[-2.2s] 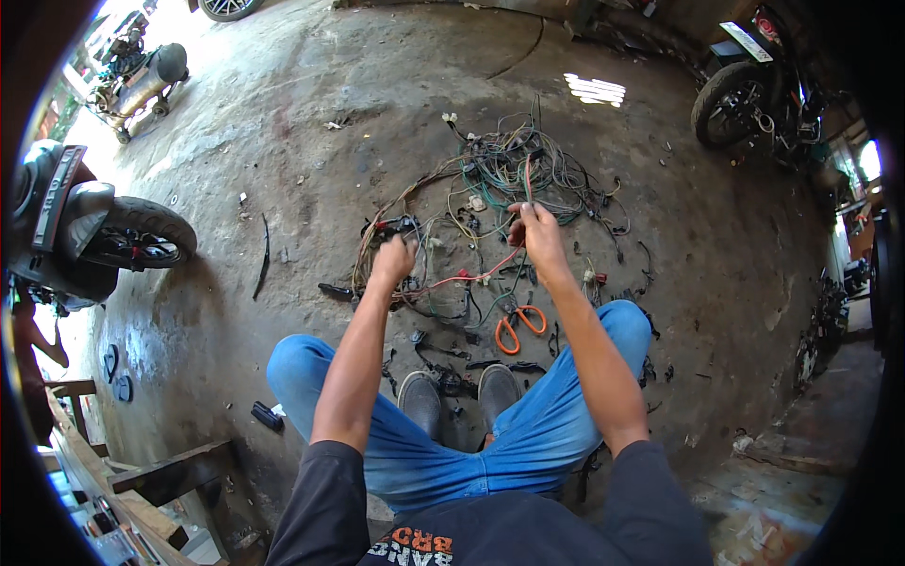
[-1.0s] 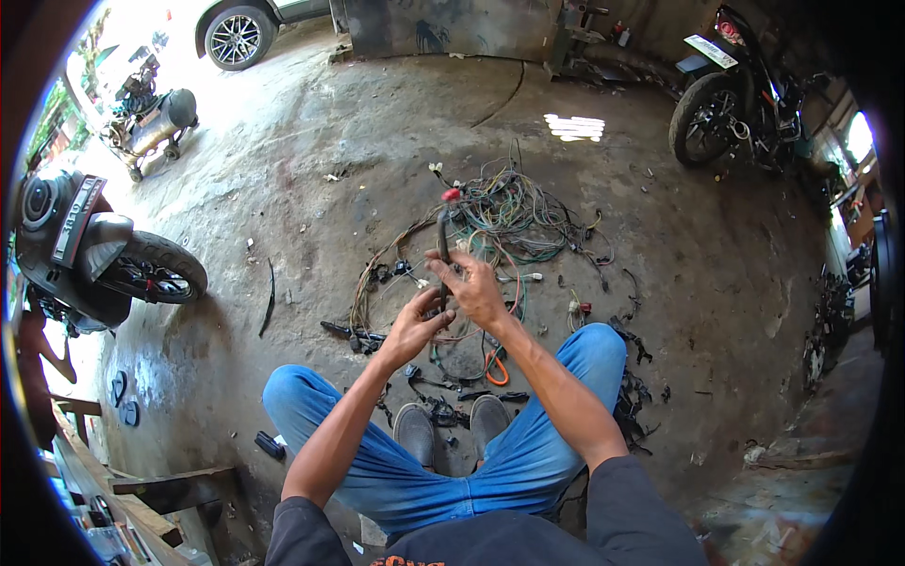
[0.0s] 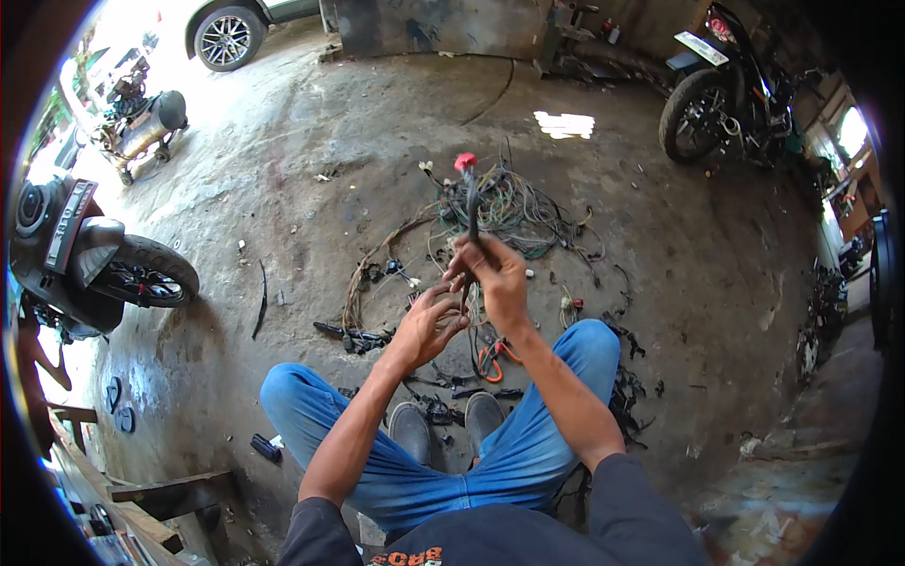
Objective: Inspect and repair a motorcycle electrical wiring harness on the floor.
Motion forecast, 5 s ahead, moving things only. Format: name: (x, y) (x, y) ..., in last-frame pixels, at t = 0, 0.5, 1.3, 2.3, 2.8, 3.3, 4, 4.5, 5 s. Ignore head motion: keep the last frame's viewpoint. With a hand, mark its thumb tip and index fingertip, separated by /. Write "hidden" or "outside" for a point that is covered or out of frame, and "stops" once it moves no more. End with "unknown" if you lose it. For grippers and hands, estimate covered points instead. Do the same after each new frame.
tangled multicolored wiring harness: (492, 226) (503, 223) (494, 226) (488, 211) (476, 213) (467, 202) stops
left hand: (464, 320)/(459, 306) (464, 320)/(449, 322) (421, 279)/(421, 284) (299, 239)/(315, 243) (270, 267)/(279, 264) (291, 255)/(300, 253) (298, 254)/(305, 251) (292, 256)/(301, 252) (324, 252)/(332, 250)
right hand: (469, 249)/(458, 244) (573, 209)/(548, 212) (495, 243)/(505, 242) (602, 147)/(599, 154) (546, 107)/(550, 101) (434, 251)/(434, 241) (409, 250)/(410, 248) (647, 349)/(655, 347) (427, 303)/(433, 284)

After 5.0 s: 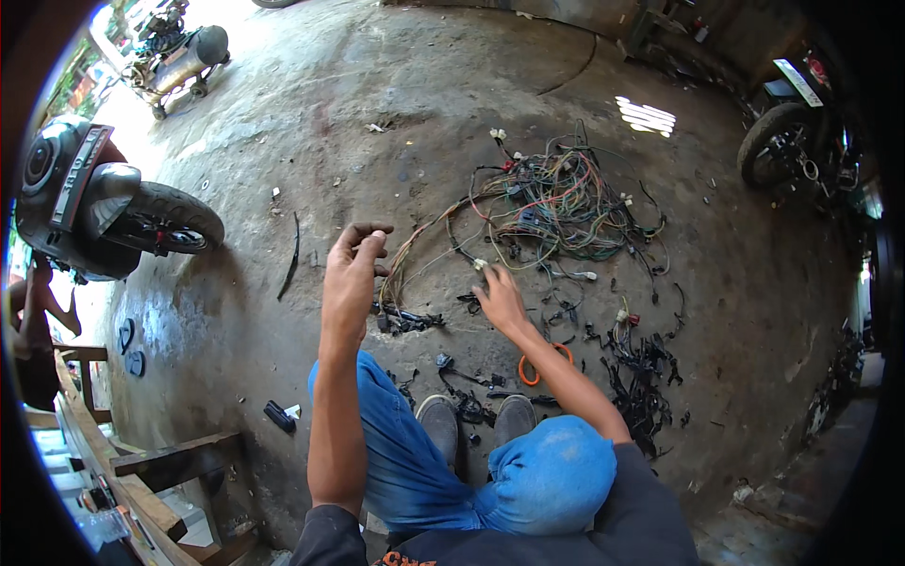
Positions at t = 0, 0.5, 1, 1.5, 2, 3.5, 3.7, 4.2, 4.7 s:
tangled multicolored wiring harness: (554, 205) (549, 206) (567, 213) (574, 215) (571, 208) (572, 214) (567, 222) stops
orange-handled scissors: (540, 361) (540, 361) (540, 361) (540, 361) (543, 355) hidden hidden hidden (597, 444)
short black sleeve piece: hidden (481, 268) (530, 314) (527, 323) (525, 322) (550, 344) (549, 347) (544, 353) (544, 353)
left hand: (378, 234)/(388, 230) (449, 277)/(443, 285) (514, 255)/(515, 244) (528, 294)/(530, 295) (524, 304)/(527, 297) (566, 344)/(548, 342) (573, 359)/(565, 339) (304, 261)/(319, 262) (416, 292)/(386, 268)
right hand: (479, 288)/(489, 268) (494, 272)/(487, 281) (546, 331)/(529, 334) (542, 345)/(529, 336) (538, 374)/(567, 351) (591, 433)/(601, 436) (592, 435)/(602, 436) (588, 410)/(598, 406) (556, 388)/(559, 375)

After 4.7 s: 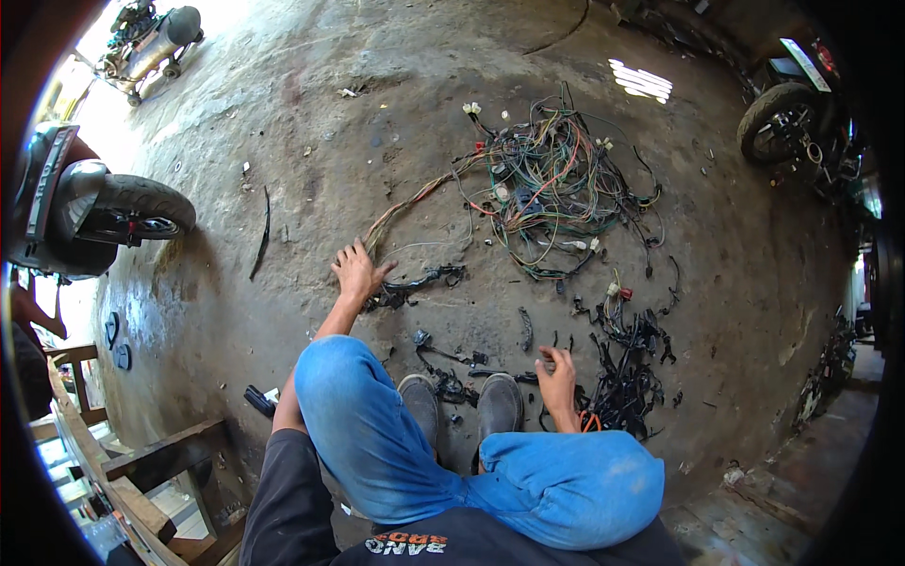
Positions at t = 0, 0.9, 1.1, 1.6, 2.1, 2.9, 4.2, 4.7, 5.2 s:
tangled multicolored wiring harness: (549, 184) (553, 167) (551, 174) (614, 191) (608, 215) (635, 277) (826, 238) (677, 198) (619, 190)
left hand: (388, 263)/(356, 240) (351, 177)/(345, 186) (342, 172)/(346, 182) (267, 127)/(284, 126) (622, 247)/(599, 224) (526, 178)/(456, 213) unknown
right hand: (539, 364)/(542, 350) (528, 211)/(549, 181) (557, 207)/(557, 188) (690, 160)/(680, 148) (685, 163)/(670, 161) (517, 273)/(544, 196) unknown

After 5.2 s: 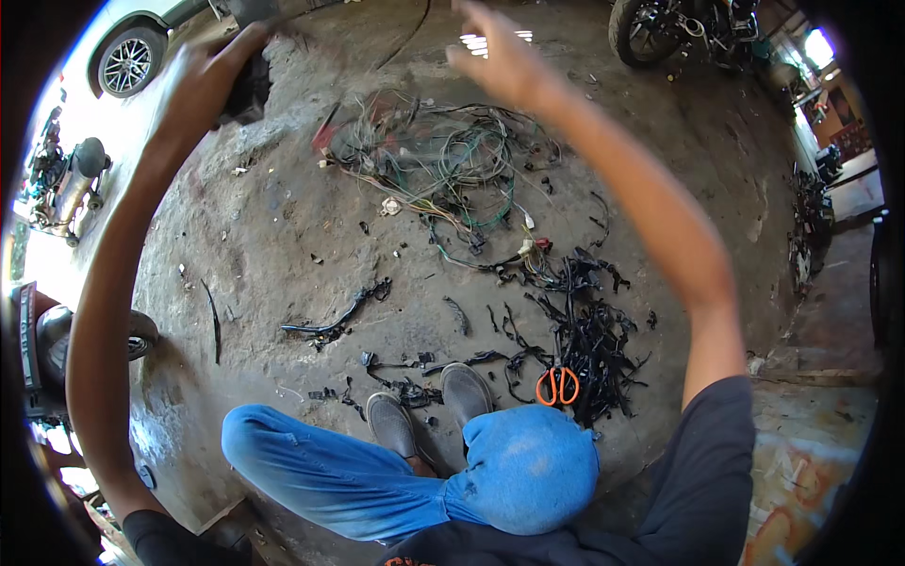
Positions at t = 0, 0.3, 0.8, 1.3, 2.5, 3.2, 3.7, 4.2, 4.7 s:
tangled multicolored wiring harness: (431, 156) (433, 154) (435, 162) (435, 160) (429, 166) (418, 169) (424, 163) stops
pile of black tape scraps: (587, 337) (587, 337) (610, 375) (618, 386) (646, 361) stops
long curved black wire sleeve: (339, 320) (339, 320) (339, 320) (339, 320) (339, 320) (339, 320) (339, 320) (339, 320) (388, 318)
wire offcut with white and red plugs: (533, 246) (533, 246) (618, 313) (582, 237) stops
left hand: (260, 43)/(251, 63) (244, 160)/(254, 192) (237, 250)/(247, 270) (226, 262)/(230, 278) (238, 258)/(245, 280) (221, 250)/(226, 268) (222, 261)/(226, 282) (208, 275)/(213, 295) (234, 299)/(235, 310)
right hand: (456, 55)/(465, 3) (526, 283)/(532, 265) (631, 339)/(640, 324) (670, 362)/(676, 345) (529, 302)/(536, 274) (431, 340)/(410, 335) (369, 413)/(357, 408) (468, 304)/(455, 298) (436, 321)/(427, 314)

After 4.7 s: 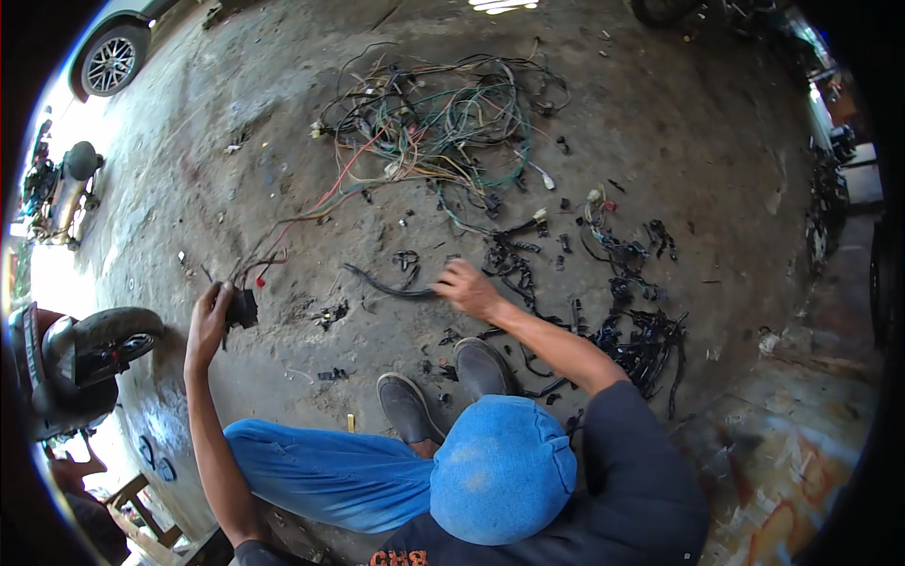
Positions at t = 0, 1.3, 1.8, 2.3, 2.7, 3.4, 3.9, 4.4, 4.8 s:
tangled multicolored wiring harness: (431, 127) (435, 125) (443, 122) (441, 125) (432, 124) (441, 119) (445, 112) (443, 110) (437, 110)
wire offcut with white and red plugs: (601, 201) (601, 201) (643, 240) (661, 270) stops
left hand: (230, 287)/(233, 298) (206, 269)/(215, 284) (233, 281)/(234, 299) (239, 273)/(234, 291) (296, 297)/(291, 302) (504, 242)/(511, 206) (408, 85)/(404, 99) (390, 66)/(392, 86) (366, 58)/(371, 78)
right hand: (447, 292)/(437, 285) (599, 286)/(608, 279) (618, 270)/(627, 252) (572, 223)/(572, 212) (562, 262)/(558, 251) (596, 307)/(604, 289) (532, 214)/(530, 208) (467, 180)/(468, 158) (576, 230)/(577, 214)

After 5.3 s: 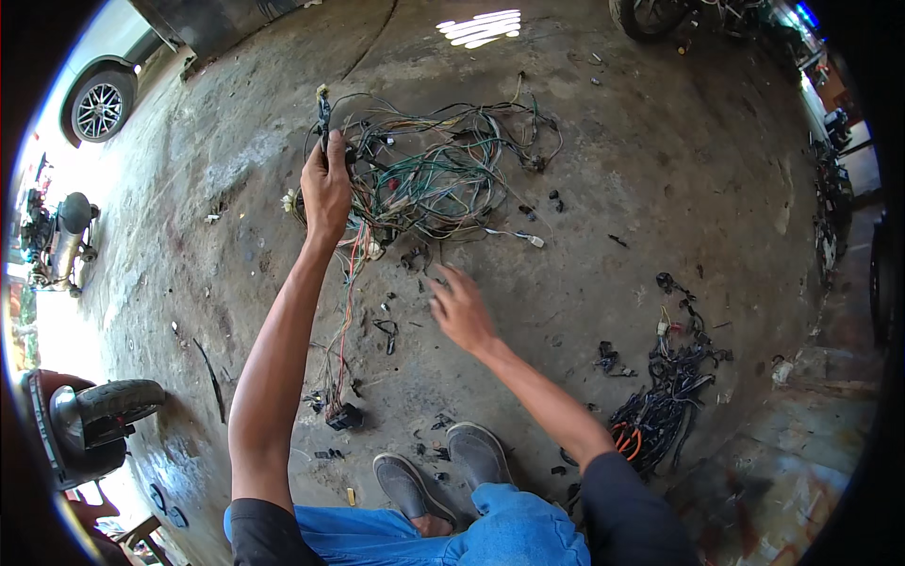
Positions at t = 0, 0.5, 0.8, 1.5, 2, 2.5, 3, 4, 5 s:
left hand: (335, 132)/(345, 156) (310, 150)/(325, 168) (306, 159)/(321, 179) (328, 189)/(336, 208) (381, 228)/(384, 243) (458, 284)/(447, 282) (475, 370)/(472, 349) (405, 436)/(402, 431) (395, 435)/(390, 429)
right hand: (438, 300)/(434, 279) (548, 319)/(557, 294) (649, 347)/(660, 333) (552, 225)/(546, 211) (636, 340)/(641, 326) (514, 288)/(521, 281) (675, 374)/(681, 360) (546, 235)/(548, 229) (545, 244)/(550, 230)

